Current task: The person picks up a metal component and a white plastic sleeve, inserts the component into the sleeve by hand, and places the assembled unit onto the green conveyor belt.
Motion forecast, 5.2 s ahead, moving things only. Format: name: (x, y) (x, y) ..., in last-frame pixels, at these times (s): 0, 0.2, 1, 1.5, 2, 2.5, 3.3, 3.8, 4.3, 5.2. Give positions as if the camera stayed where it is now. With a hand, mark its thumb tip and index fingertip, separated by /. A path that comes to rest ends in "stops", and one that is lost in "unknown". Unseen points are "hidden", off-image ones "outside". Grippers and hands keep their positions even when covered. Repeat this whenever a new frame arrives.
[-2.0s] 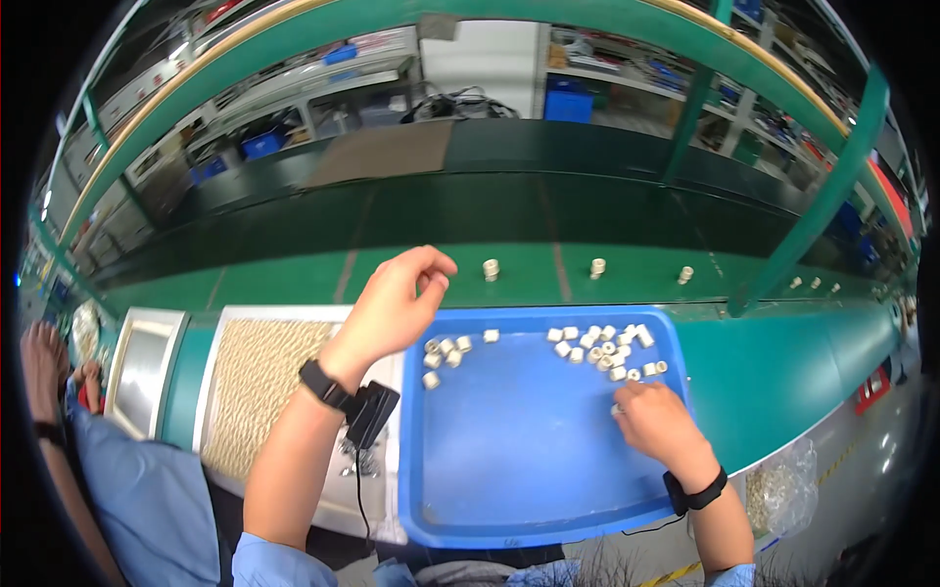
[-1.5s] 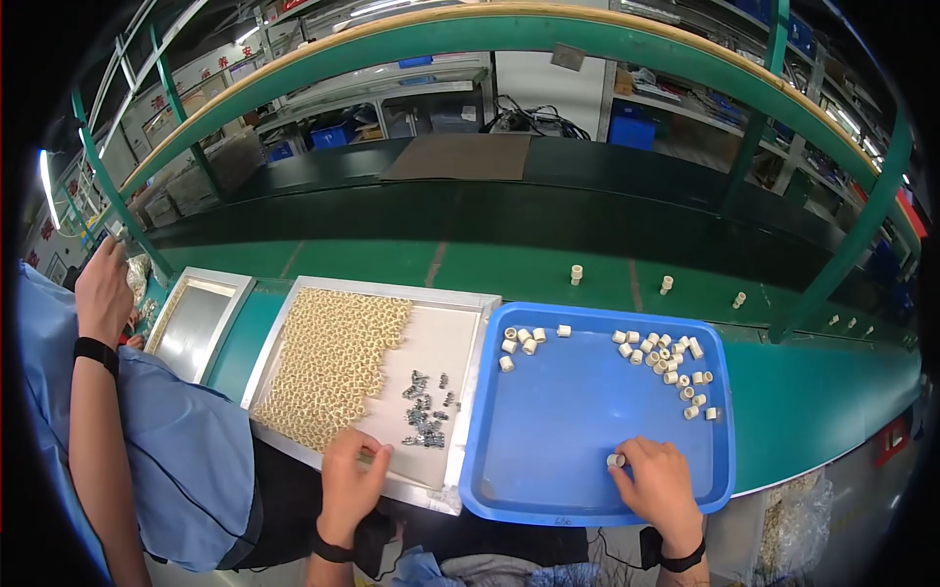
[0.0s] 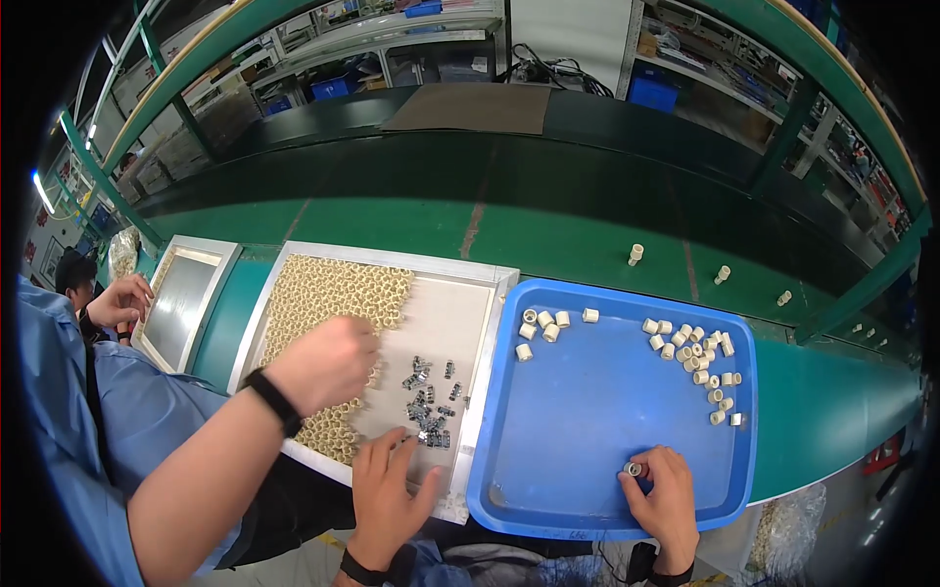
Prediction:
white plastic sleeve: (633, 470) (634, 470) (632, 469) (631, 471) (633, 471) (634, 471) (564, 538) (570, 548) (567, 554) (578, 494)
metal component in beige holder: hidden hidden hidden hidden (419, 349) (445, 406) (514, 534) (545, 553) (546, 556) (565, 493)
left hand: (437, 476)/(415, 444) (435, 468)/(409, 432) (433, 444)/(405, 401) (425, 391)/(402, 360) (410, 366)/(402, 357) (417, 345)/(410, 336) (500, 540)/(517, 514) (525, 558)/(548, 532) (533, 560)/(551, 537) (558, 501)/(572, 478)

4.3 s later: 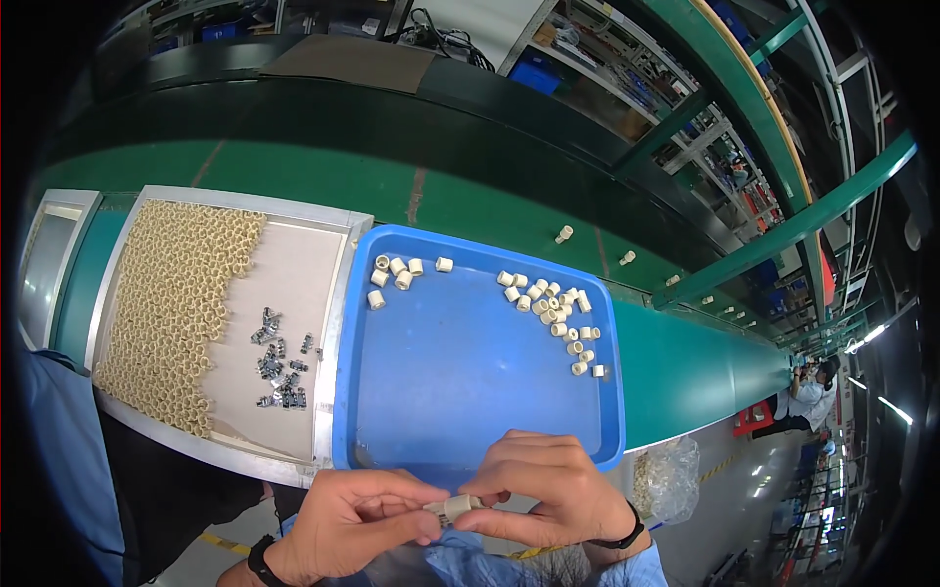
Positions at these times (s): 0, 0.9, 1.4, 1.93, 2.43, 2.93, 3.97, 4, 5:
white plastic sleeve: (461, 508) (477, 446) (536, 303) (454, 192) (460, 194) (545, 200) stops
metal component in beige holder: (438, 515) (454, 447) (518, 311) (447, 200) (457, 204) (541, 210) stops
white plastic sleeve: (579, 367) (579, 367) (579, 367) (579, 367) (565, 353) (569, 415) (493, 462) (498, 466) (465, 469)
metal component in beige holder: hidden hidden hidden hidden hidden hidden (283, 401) (307, 411) (448, 472)
left hand: (425, 521)/(437, 493) (432, 455)/(444, 428) (491, 321)/(490, 297) (436, 204)/(431, 197) (445, 208)/(439, 181) (517, 435)/(518, 428) (289, 418)/(282, 397) (308, 427)/(302, 404) (430, 484)/(439, 458)
right hand: (460, 523)/(466, 497) (450, 455)/(469, 443) (541, 406)/(551, 383) (584, 404)/(586, 382) (564, 390)/(567, 381) (559, 425)/(564, 415) (493, 466)/(481, 454) (493, 470)/(481, 458) (444, 480)/(465, 466)

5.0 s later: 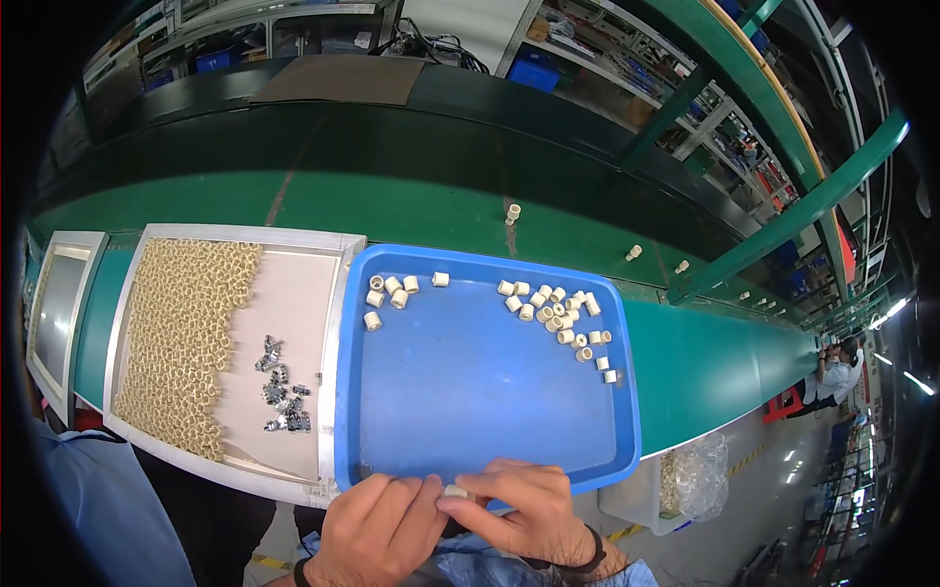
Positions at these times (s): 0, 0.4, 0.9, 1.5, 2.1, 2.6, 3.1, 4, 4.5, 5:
white plastic sleeve: (455, 493) (479, 470) (513, 426) (426, 208) (413, 200) (459, 203) stops
metal component in beige holder: (442, 495) (480, 467) (520, 426) (425, 216) (412, 209) (454, 214) stops
white plastic sleeve: hidden hidden hidden (556, 339) (551, 373) (530, 413) (516, 444) (503, 445) (498, 443) (479, 494)
left hand: (428, 505)/(432, 482) (438, 479)/(442, 463) (457, 438)/(458, 418) (403, 228)/(397, 219) (399, 225)/(389, 212) (368, 376)/(368, 365) (300, 466)/(292, 453) (279, 445)/(262, 419) (256, 414)/(254, 401) (358, 499)/(353, 472)
right hand: (439, 503)/(460, 488) (427, 470)/(453, 462) (490, 437)/(504, 415) (565, 357)/(561, 344) (554, 386)/(556, 370) (538, 421)/(534, 410) (517, 451)/(517, 441) (499, 452)/(499, 441) (496, 452)/(497, 441) (485, 498)/(473, 476)

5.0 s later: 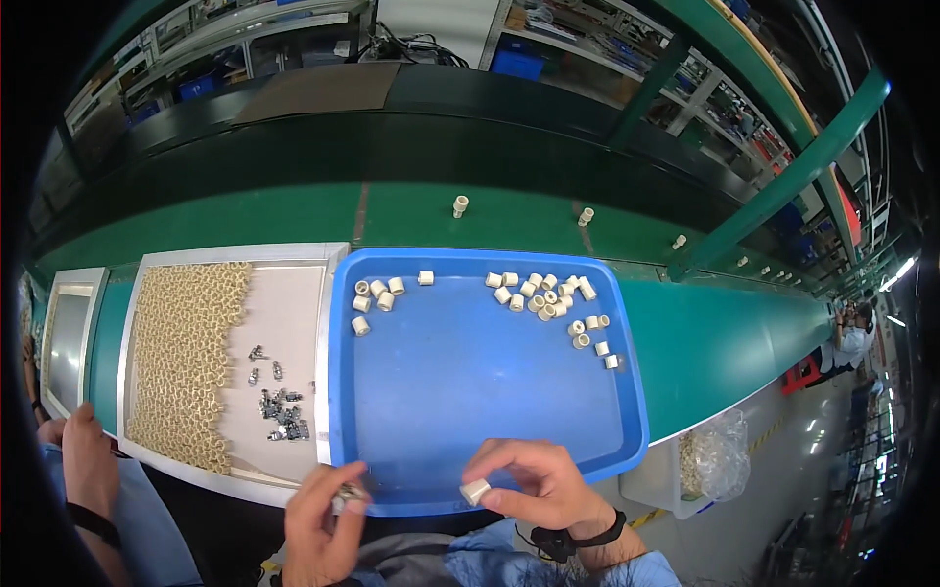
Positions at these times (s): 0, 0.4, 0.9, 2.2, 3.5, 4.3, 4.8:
white plastic sleeve: (474, 490) (449, 509) (464, 513) (466, 486) (437, 206) (450, 210) (450, 210)
metal component in beige holder: (350, 495) (429, 516) (445, 521) (451, 486) (434, 215) (448, 222) (448, 222)
left hand: (359, 499)/(352, 473) (425, 533)/(430, 498) (432, 531)/(428, 505) (431, 495)/(441, 452) (426, 224)/(424, 214) (271, 267)/(280, 255) (230, 424)/(221, 411)
right hand: (480, 494)/(467, 473) (460, 518)/(451, 494) (468, 526)/(463, 502) (461, 500)/(461, 479) (521, 403)/(527, 364) (343, 387)/(338, 382) (331, 377)/(321, 376)

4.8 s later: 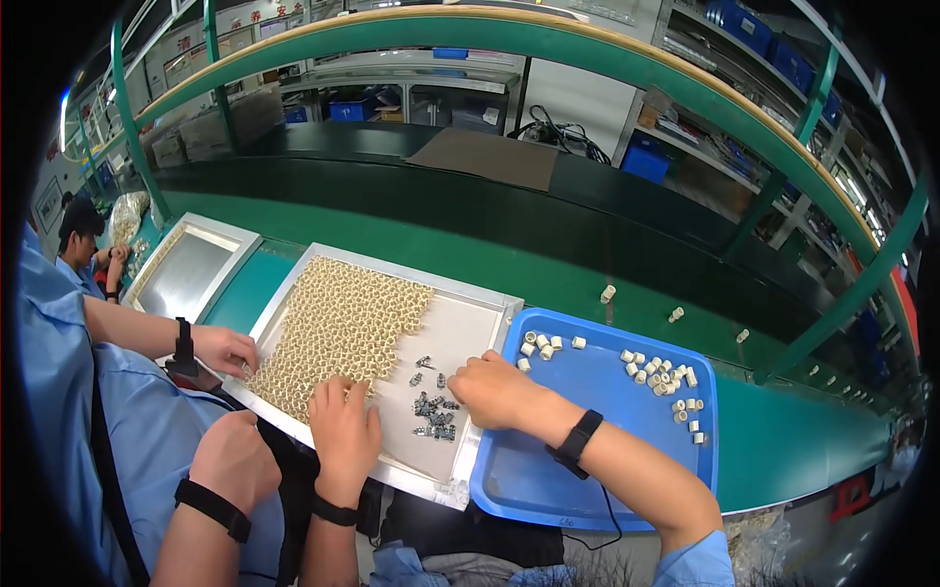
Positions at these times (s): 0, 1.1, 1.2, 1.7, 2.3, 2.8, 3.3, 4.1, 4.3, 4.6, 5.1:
beige plastic holder: hidden (490, 484) (501, 494) (526, 511) (526, 517) (532, 522) (534, 520) (527, 506) (533, 501) (552, 483) (549, 485)
small metal insert: hidden (511, 477) (526, 491) (548, 504) (549, 513) (540, 523) (547, 521) (527, 510) (533, 505) (557, 485) (556, 487)
white plastic sleeve: hidden hidden hidden hidden hidden hidden hidden hidden (655, 397) (635, 422) (576, 477)
left hand: (368, 410)/(365, 396) (482, 495)/(488, 475) (497, 504)/(504, 482) (515, 516)/(528, 494) (517, 525)/(531, 500) (517, 528)/(526, 507) (523, 528)/(531, 506) (508, 507)/(522, 488) (515, 504)/(529, 485) (545, 494)/(559, 472) (542, 496)/(557, 471)
right hand: (477, 399)/(466, 397) (517, 480)/(516, 467) (531, 498)/(536, 482) (556, 514)/(562, 497) (552, 524)/(561, 507) (549, 530)/(559, 514) (556, 527)/(566, 514) (658, 397)/(656, 384) (655, 401)/(653, 387) (636, 426)/(641, 405) (576, 491)/(588, 474)

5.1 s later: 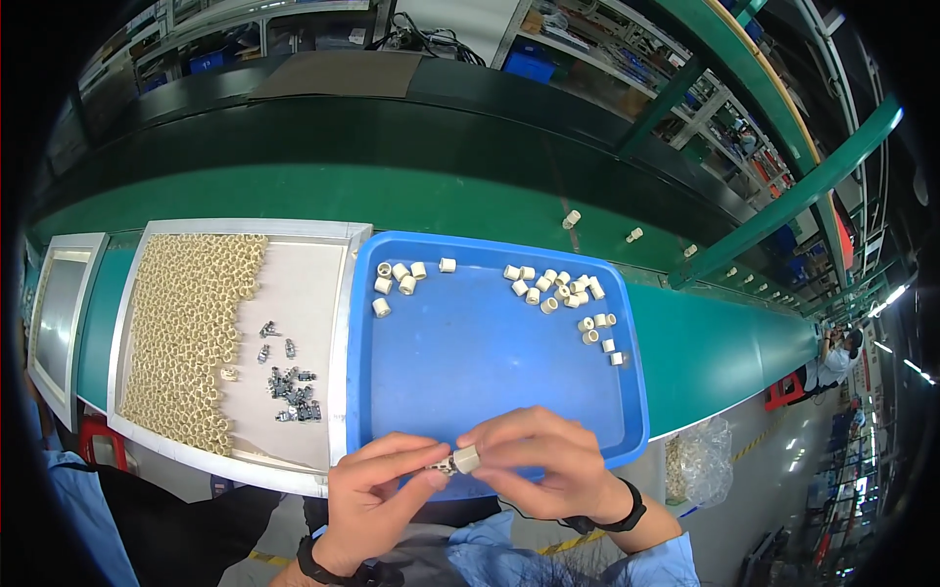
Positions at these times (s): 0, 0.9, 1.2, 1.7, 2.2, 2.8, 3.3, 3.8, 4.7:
beige plastic holder: (438, 467) (447, 483) (451, 476) hidden hidden (495, 208) (495, 216) (539, 217) (539, 217)
white plastic sleeve: (466, 459) (468, 482) (467, 475) hidden hidden (500, 199) (500, 206) (548, 208) (548, 208)
white plastic sleeve: (549, 305) (549, 305) (549, 305) (549, 305) (549, 305) (549, 305) (549, 307) (545, 328) (473, 412)
left hand: (435, 477)/(443, 446) (438, 487)/(445, 462) (442, 482)/(445, 454) (462, 461)/(477, 433) (508, 395)/(521, 373) (484, 218)/(479, 214) (484, 226)/(475, 215) (413, 354)/(413, 341) (278, 442)/(265, 426)
right hand: (472, 471)/(479, 453) (469, 492)/(461, 472) (464, 481)/(452, 461) (498, 452)/(482, 443) (546, 386)/(523, 371) (576, 354)/(569, 322) (556, 334)/(552, 310) (548, 332)/(547, 321) (478, 420)/(469, 402)

